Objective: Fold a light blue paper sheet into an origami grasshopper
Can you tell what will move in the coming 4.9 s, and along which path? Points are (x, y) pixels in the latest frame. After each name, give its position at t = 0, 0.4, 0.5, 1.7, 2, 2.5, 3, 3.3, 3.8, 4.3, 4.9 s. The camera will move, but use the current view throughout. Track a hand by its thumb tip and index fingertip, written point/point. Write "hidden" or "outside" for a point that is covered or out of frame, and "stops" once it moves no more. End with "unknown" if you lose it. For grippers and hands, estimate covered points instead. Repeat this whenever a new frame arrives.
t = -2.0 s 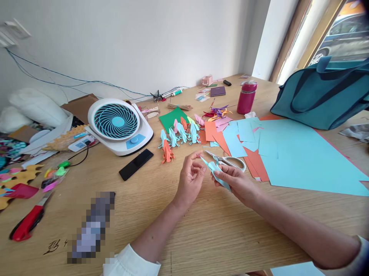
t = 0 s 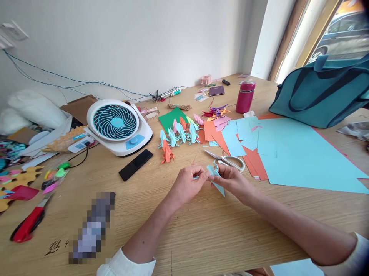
left hand: (207, 172)/(206, 183) (209, 175)/(212, 173) (210, 178)/(214, 176) (212, 181)/(214, 182) (210, 174)/(212, 177) (209, 171)/(208, 174) (213, 171)/(211, 172) (210, 176)/(213, 177) (210, 175)/(212, 179) (213, 173)/(209, 173) (205, 171)/(207, 166)
right hand: (209, 178)/(213, 181) (215, 173)/(215, 176) (215, 174)/(214, 177) (212, 179)/(217, 185) (212, 175)/(218, 182) (210, 178)/(215, 181) (212, 174)/(214, 179) (212, 177)/(215, 182) (211, 176)/(218, 182) stops

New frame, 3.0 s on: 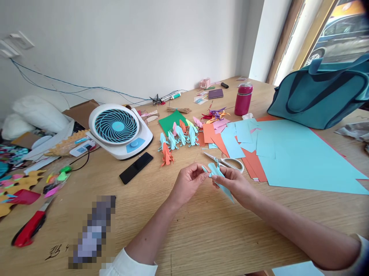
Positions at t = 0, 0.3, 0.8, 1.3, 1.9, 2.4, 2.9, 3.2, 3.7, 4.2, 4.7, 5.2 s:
left hand: (211, 174)/(210, 175) (209, 178)/(211, 179) (209, 177)/(211, 181) (212, 176)/(208, 176) (204, 173)/(206, 169) (205, 179)/(211, 179) (205, 180)/(212, 178) (204, 178)/(210, 177) (203, 176)/(208, 179) (208, 176)/(211, 178) stops
right hand: (211, 176)/(213, 181) (211, 179)/(214, 184) (210, 179)/(217, 184) (209, 179)/(219, 183) (210, 181)/(214, 184) (210, 186)/(219, 187) (211, 186)/(218, 188) (211, 186)/(218, 188) (210, 180)/(222, 184) (210, 177)/(219, 182) (209, 177)/(215, 180) (210, 180)/(215, 185)

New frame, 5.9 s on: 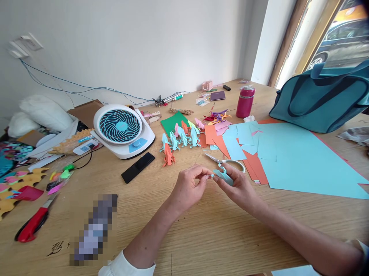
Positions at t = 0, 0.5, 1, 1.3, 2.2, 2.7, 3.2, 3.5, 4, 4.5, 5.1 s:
light blue origami grasshopper: (222, 176) (219, 178) (219, 175) (226, 177) (222, 177) (221, 177) (220, 178) (220, 178) (220, 175) (209, 179) (209, 179)
left hand: (208, 176)/(213, 177) (207, 177)/(209, 182) (210, 175)/(209, 174) (212, 179)/(217, 180) (209, 179)/(209, 182) (209, 177)/(208, 173) (211, 176)/(217, 165) (210, 177)/(218, 168) (208, 169)/(212, 170) (204, 170)/(201, 172) (209, 177)/(207, 178)
right hand: (214, 176)/(220, 181) (211, 178)/(218, 184) (211, 176)/(214, 180) (214, 177)/(218, 181) (212, 177)/(221, 181) (212, 177)/(219, 181) (212, 179)/(218, 183) (210, 180)/(217, 184) (211, 176)/(214, 170) (211, 177)/(209, 176) (210, 178)/(212, 179)

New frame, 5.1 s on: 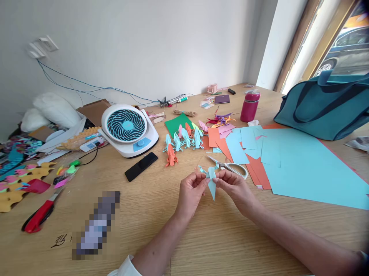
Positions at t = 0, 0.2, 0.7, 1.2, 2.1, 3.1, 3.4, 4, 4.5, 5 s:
light blue origami grasshopper: (211, 181) (210, 180) (210, 173) (209, 172) (209, 172) (209, 179) (211, 181) (209, 183) (188, 168) (208, 180)
left hand: (211, 179)/(209, 180) (210, 178)/(208, 179) (212, 180)/(210, 181) (212, 178)/(210, 180) (210, 179)/(213, 184) (210, 179)/(205, 184) (214, 183)/(211, 184) (213, 185)/(207, 187) (192, 168)/(189, 172) (213, 182)/(208, 185)
right hand: (213, 180)/(214, 182) (212, 180)/(213, 181) (212, 178)/(215, 174) (210, 180)/(213, 183) (211, 182)/(214, 183) (209, 185)/(213, 188) (211, 183)/(217, 190) (213, 187)/(216, 193) (228, 174)/(233, 172) (211, 184)/(215, 190)

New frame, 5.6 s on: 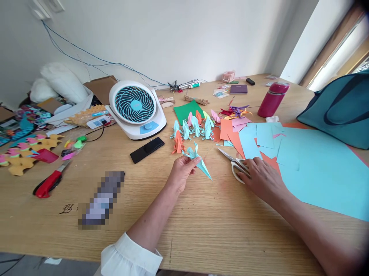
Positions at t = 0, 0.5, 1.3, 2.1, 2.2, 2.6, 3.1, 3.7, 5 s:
light blue origami grasshopper: (198, 160) (194, 145) (194, 147) (195, 146) (195, 146) (194, 146) (193, 145) (193, 146) (197, 147)
white-handled scissors: (238, 165) (231, 180) (224, 193) stops
left hand: (204, 158)/(199, 161) (201, 139)/(195, 142) (200, 139)/(196, 142) (199, 139)/(196, 143) (199, 139)/(195, 143) (198, 139)/(195, 143) (198, 138)/(194, 142) (198, 138)/(194, 142) (204, 143)/(199, 148)
right hand: (239, 170)/(243, 168) (226, 185)/(223, 189) (220, 201)/(225, 208) (220, 199)/(224, 206) (220, 199)/(224, 207) (220, 199)/(225, 207) (221, 199)/(229, 208) (220, 199)/(228, 209) (219, 199)/(226, 210)

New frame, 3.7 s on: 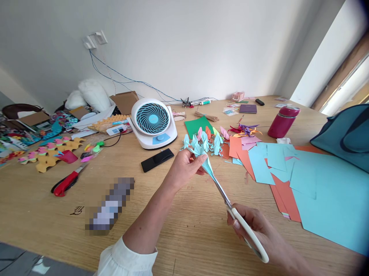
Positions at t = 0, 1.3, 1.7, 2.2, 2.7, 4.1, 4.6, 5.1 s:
light blue origami grasshopper: (205, 162) (209, 164) (210, 164) (211, 164) (211, 165) stops
left hand: (210, 156)/(206, 158) (217, 161)/(210, 164) (218, 162)/(212, 165) (217, 163)/(212, 166) (218, 164)/(213, 168) (220, 165)/(213, 171) (219, 165)/(214, 171) (219, 165)/(220, 170)
right hand: (230, 220)/(238, 233) (230, 220)/(236, 233) (230, 220)/(235, 232) (231, 220)/(235, 232) (230, 221)/(233, 232) (229, 219)/(235, 232) (229, 218)/(234, 230) (229, 216)/(233, 227)

